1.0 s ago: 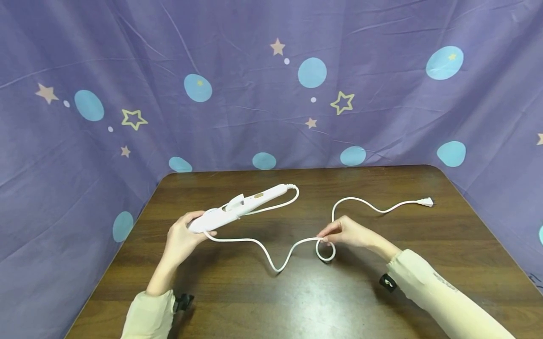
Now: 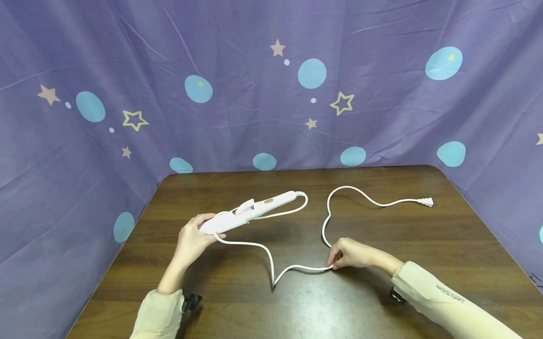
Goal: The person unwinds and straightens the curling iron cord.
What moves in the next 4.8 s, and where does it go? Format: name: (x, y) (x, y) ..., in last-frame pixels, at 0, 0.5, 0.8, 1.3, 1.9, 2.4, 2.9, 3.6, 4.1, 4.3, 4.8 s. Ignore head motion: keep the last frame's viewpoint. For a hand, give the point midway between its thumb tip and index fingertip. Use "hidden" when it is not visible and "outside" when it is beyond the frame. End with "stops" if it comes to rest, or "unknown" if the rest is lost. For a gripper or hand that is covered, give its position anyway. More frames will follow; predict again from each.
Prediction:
white curling iron: (248, 213) (250, 214) (250, 215) (251, 216) (252, 216) (253, 217) (253, 216) (251, 220) (247, 231) (242, 232) (233, 228)
white power cord: (294, 266) (295, 265) (295, 264) (296, 263) (296, 263) (292, 264) (291, 264) (293, 248) (303, 237) (304, 236) (307, 231)
left hand: (213, 227) (214, 228) (214, 229) (215, 228) (217, 229) (217, 229) (217, 228) (215, 231) (210, 238) (205, 240) (198, 238)
right hand: (325, 269) (325, 267) (324, 263) (301, 255) (266, 250) (259, 250) (260, 250) (263, 231) (275, 204) (280, 201) (290, 199)

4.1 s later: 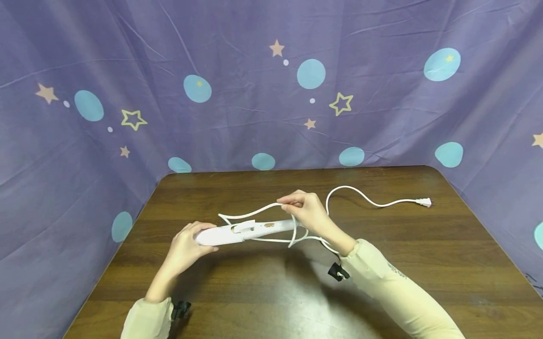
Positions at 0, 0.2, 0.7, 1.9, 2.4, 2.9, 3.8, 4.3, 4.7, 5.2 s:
white curling iron: (246, 231) (241, 232) (232, 228) (179, 207) (171, 209) (173, 211) (179, 217) (181, 218) (174, 222) (174, 222)
white power cord: (302, 237) (303, 236) (306, 231) (304, 237) (303, 244) (303, 254) stops
left hand: (209, 238) (204, 240) (197, 238) (151, 228) (143, 232) (147, 232) (151, 238) (155, 228) (200, 220) (238, 227)
right hand: (274, 204) (279, 201) (289, 199) (288, 210) (285, 222) (285, 235) (281, 237) (279, 235) (286, 230) (306, 238)

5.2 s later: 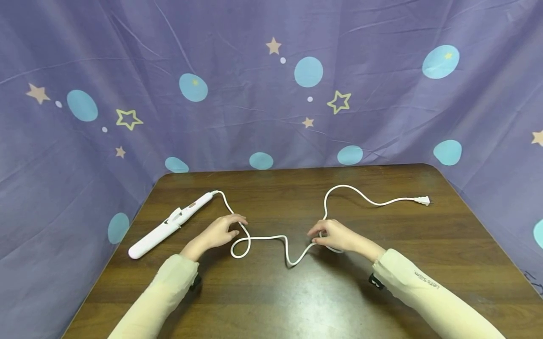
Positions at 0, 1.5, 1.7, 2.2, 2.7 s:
left hand: (236, 228) (216, 230) (210, 229) (211, 229) (217, 225)
right hand: (305, 238) (358, 253) (367, 261) (365, 265) (360, 259)

